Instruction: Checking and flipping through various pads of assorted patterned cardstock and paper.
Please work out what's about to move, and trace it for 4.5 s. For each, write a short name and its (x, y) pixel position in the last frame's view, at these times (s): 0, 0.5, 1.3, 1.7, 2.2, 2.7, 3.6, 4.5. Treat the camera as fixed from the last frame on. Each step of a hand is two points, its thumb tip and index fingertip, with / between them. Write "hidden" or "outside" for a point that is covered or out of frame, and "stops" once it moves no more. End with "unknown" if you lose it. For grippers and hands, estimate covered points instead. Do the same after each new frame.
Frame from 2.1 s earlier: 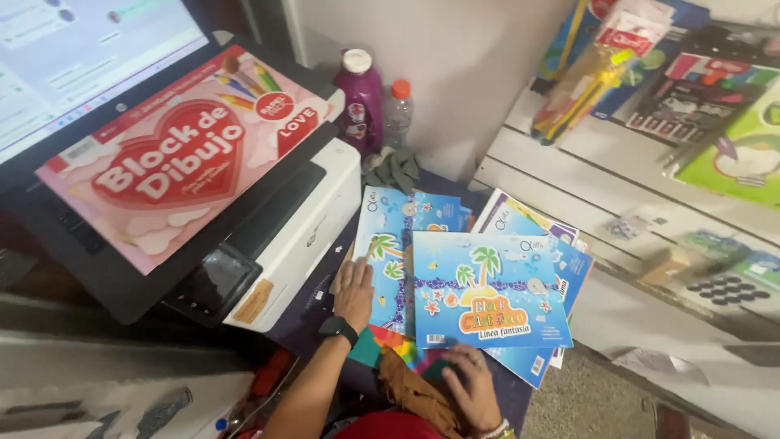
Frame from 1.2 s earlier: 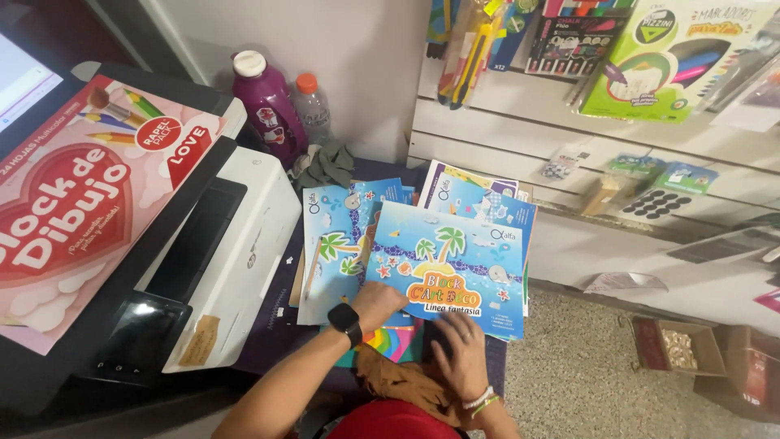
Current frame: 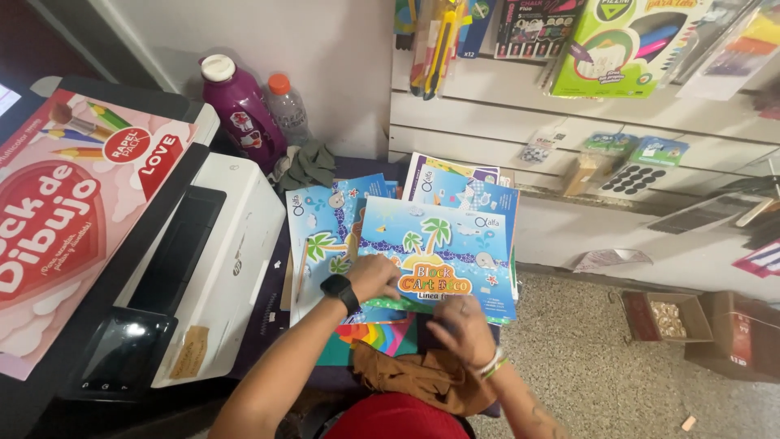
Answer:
blue palm-tree pad of patterned cardstock: (434, 260) (437, 247) (440, 249) (441, 244) (442, 240) (442, 241) (441, 245) (439, 249)
left hand: (402, 299)/(383, 289) (408, 319)/(417, 292) (431, 232)/(436, 229) (410, 316)/(419, 289) (405, 300)/(402, 297) (419, 284)/(414, 275) (412, 304)/(410, 294) (434, 177)/(435, 174)
right hand: (428, 323)/(435, 316) (488, 185)/(481, 182) (473, 194)/(469, 184) (479, 169)/(471, 156) (480, 169)/(472, 155) (476, 171)/(472, 160) (476, 175)/(467, 166) (470, 191)/(465, 176)

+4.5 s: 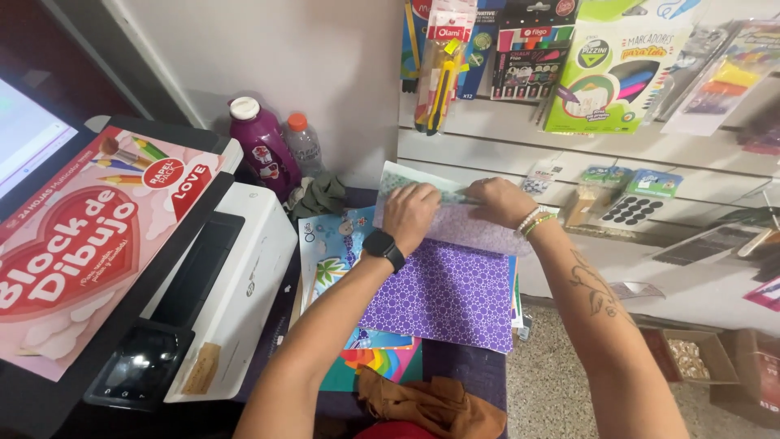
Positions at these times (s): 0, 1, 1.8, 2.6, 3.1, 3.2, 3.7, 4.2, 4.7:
left hand: (437, 203)/(437, 201) (416, 315)/(419, 315) (444, 227)/(452, 223) (424, 322)/(427, 323) (432, 245)/(434, 240) (439, 223)/(440, 218) (419, 340)/(428, 314) (421, 321)/(423, 320) (433, 257)/(433, 253)
right hand: (470, 216)/(466, 202) (473, 196)/(472, 196) (466, 214)/(469, 207) (467, 206)/(477, 206) (459, 214)/(473, 213) (455, 232)/(470, 218) (473, 209)/(480, 209) (473, 211)/(481, 211) (467, 216)/(473, 211)

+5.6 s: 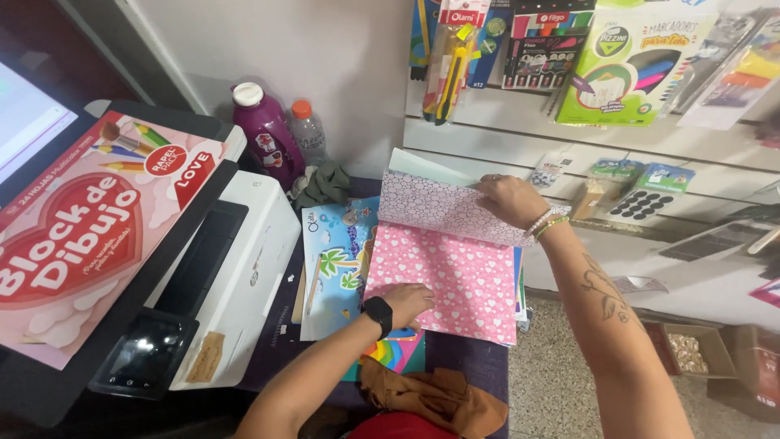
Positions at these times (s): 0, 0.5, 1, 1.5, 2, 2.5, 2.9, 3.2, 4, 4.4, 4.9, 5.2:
left hand: (421, 332)/(433, 307) (433, 303)/(434, 292) (449, 215)/(449, 217) (417, 340)/(432, 308) (419, 320)/(416, 313) (443, 224)/(440, 219) (441, 265)/(443, 258) (420, 330)/(429, 311) (443, 221)/(439, 218) (443, 216)/(445, 216) (429, 328)/(432, 310) (420, 324)/(422, 314)
right hand: (478, 202)/(483, 203) (481, 207)/(485, 206) (476, 230)/(475, 214) (479, 212)/(480, 204) (482, 210)/(486, 207) (469, 218)/(473, 214) (482, 214)/(482, 206) (481, 208)/(484, 201) (480, 216)/(485, 211) (480, 219)/(483, 212) (480, 209)/(482, 204) (480, 208)/(482, 204)

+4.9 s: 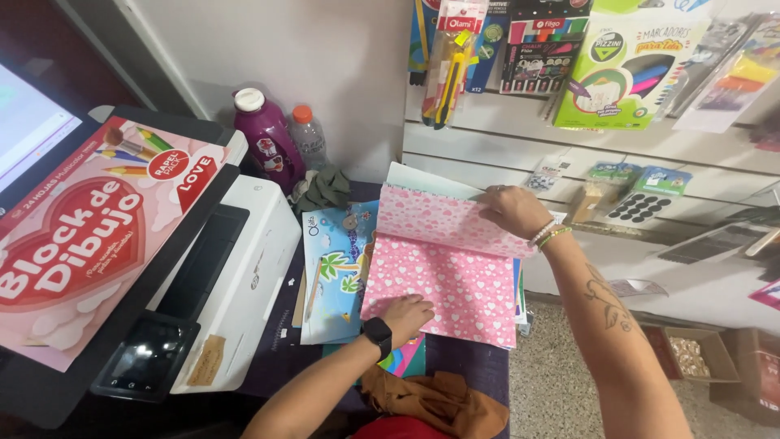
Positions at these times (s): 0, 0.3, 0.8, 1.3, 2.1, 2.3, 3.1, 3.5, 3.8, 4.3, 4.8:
left hand: (430, 332)/(433, 314) (421, 328)/(423, 318) (439, 247)/(434, 242) (453, 225)/(451, 228) (419, 312)/(418, 311) (426, 303)/(427, 298) (440, 248)/(441, 242) (449, 215)/(451, 212) (432, 311)/(442, 294) (425, 316)/(430, 312) (441, 272)/(439, 267)

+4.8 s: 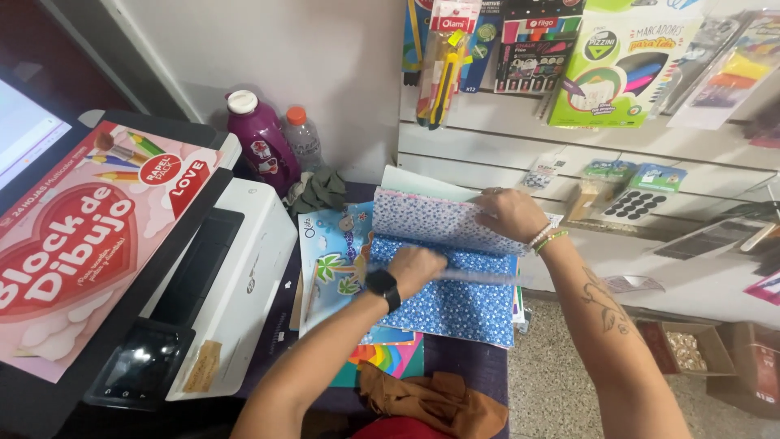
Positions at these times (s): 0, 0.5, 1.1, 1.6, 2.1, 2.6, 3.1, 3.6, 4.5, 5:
left hand: (439, 276)/(437, 271) (460, 258)/(465, 252) (420, 338)/(432, 315) (419, 334)/(427, 320) (426, 303)/(429, 303) (428, 302)/(432, 297) (432, 276)/(433, 271) (439, 240)/(438, 230) (366, 302)/(381, 289) (370, 300)/(391, 286)
right hand: (476, 218)/(481, 212) (476, 223)/(482, 216) (476, 220)/(480, 213) (479, 219)/(482, 213) (475, 220)/(475, 211) (474, 221)/(475, 216) (474, 220)/(474, 214) (457, 228)/(465, 229) (471, 224)/(478, 221) (471, 225)/(481, 224)

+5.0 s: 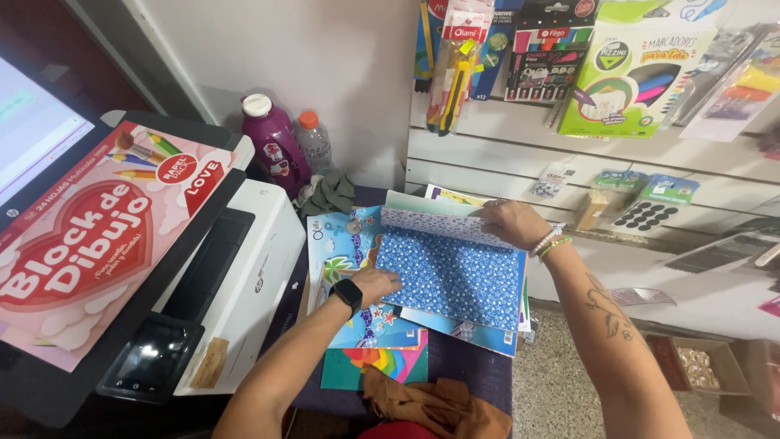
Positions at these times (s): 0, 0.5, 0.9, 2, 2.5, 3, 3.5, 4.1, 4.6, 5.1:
left hand: (378, 301)/(398, 288) (394, 276)/(398, 272) (411, 211)/(411, 202) (387, 308)/(404, 292) (402, 284)/(406, 277) (415, 211)/(420, 211) (401, 318)/(416, 290) (394, 316)/(407, 296) (398, 308)/(403, 303) (417, 268)/(415, 263)
right hand: (480, 228)/(489, 227) (482, 228)/(486, 227) (474, 244)/(474, 229) (485, 227)/(482, 222) stops

